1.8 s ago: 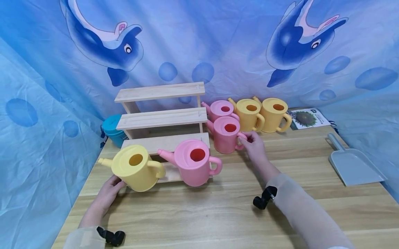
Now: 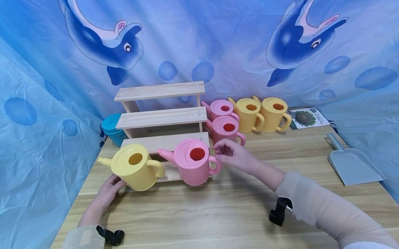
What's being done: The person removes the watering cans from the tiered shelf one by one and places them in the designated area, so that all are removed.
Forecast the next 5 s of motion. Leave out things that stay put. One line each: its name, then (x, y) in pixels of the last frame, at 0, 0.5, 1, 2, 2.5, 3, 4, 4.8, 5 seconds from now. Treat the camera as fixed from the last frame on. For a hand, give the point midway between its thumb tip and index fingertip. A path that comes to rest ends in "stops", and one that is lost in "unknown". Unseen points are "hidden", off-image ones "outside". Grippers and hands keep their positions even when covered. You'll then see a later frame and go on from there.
pink watering can: (193, 162) (193, 162) (194, 161) (214, 148) (237, 121) (261, 116) (261, 134) stops
right hand: (211, 154) (208, 161) (210, 159) (231, 137) (258, 112) (282, 112) (278, 133) stops

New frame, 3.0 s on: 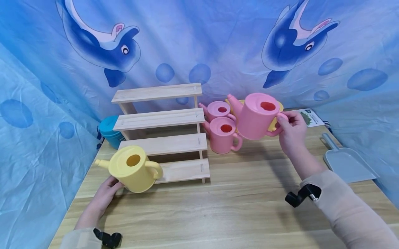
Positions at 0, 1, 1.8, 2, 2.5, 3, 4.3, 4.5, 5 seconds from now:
pink watering can: (257, 116) (257, 135) (255, 136) (255, 136) (250, 140) stops
right hand: (278, 112) (274, 134) (269, 136) (271, 134) (277, 117) (235, 112) (151, 163) (148, 165) (145, 168)

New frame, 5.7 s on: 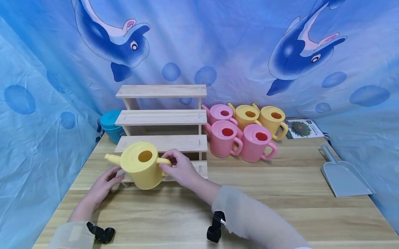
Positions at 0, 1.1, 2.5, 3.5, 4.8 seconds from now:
yellow watering can: (143, 165) (167, 166) (227, 126) (289, 117) (289, 144)
right hand: (156, 163) (181, 160) (249, 119) (315, 114) (307, 148)

